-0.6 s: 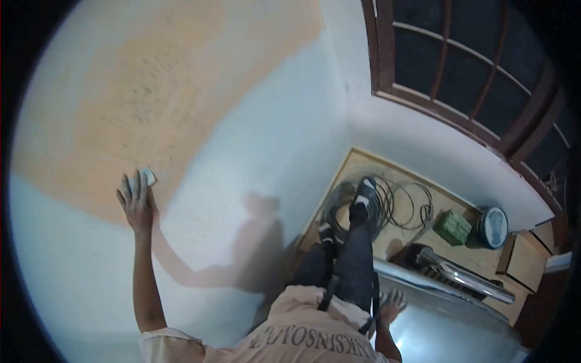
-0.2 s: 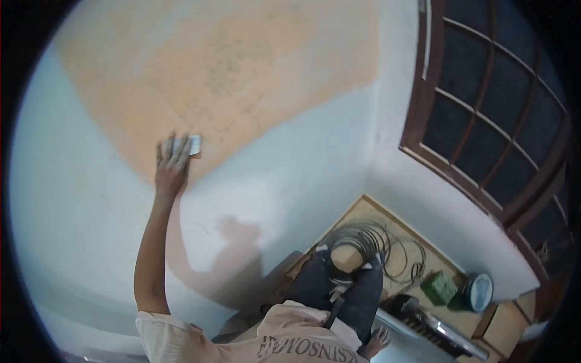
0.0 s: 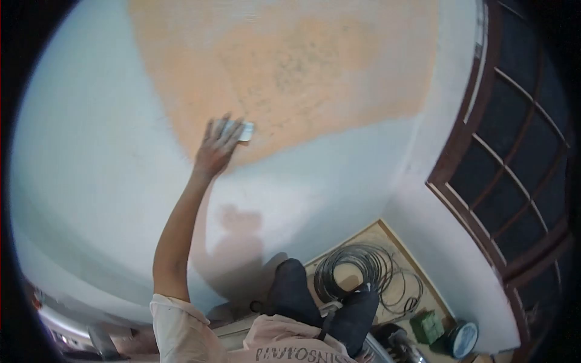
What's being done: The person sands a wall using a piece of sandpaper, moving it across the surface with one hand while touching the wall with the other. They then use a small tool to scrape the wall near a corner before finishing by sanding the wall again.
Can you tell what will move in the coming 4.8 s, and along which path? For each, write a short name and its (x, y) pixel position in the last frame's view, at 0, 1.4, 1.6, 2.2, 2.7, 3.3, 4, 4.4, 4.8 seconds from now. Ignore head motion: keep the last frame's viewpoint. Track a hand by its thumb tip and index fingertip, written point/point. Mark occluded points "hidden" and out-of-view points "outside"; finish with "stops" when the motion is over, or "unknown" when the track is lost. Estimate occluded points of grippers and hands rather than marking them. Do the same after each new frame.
folded white sandpaper: (238, 131) (133, 53) (158, 87) (153, 90) (117, 59) (131, 39) (139, 54) (159, 75) (155, 67)
left hand: (232, 143)/(241, 124) (149, 68)/(151, 48) (157, 96)/(169, 80) (154, 98)/(161, 80) (134, 71)/(134, 54) (145, 55)/(150, 39) (140, 66)/(150, 54) (154, 79)/(163, 69) (159, 81)/(169, 70)
right hand: (358, 352)/(367, 346) (193, 114)/(198, 87) stops

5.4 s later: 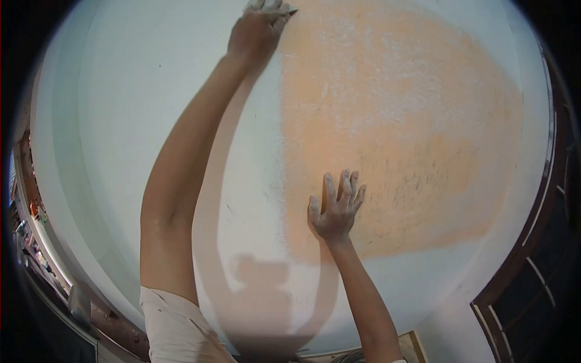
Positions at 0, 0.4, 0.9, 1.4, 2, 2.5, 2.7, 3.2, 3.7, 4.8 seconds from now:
folded white sandpaper: (271, 9) (274, 6) (282, 37) (291, 122) (264, 98) (253, 104) (274, 193) (275, 244) (277, 265) (273, 231)
left hand: (289, 29)/(292, 21) (288, 11)/(288, 1) (295, 42)/(299, 33) (291, 123)/(305, 118) (270, 131)/(281, 121) (258, 141)/(275, 129) (269, 210)/(285, 202) (269, 247)/(283, 239) (268, 274)/(285, 268) (266, 245)/(283, 236)

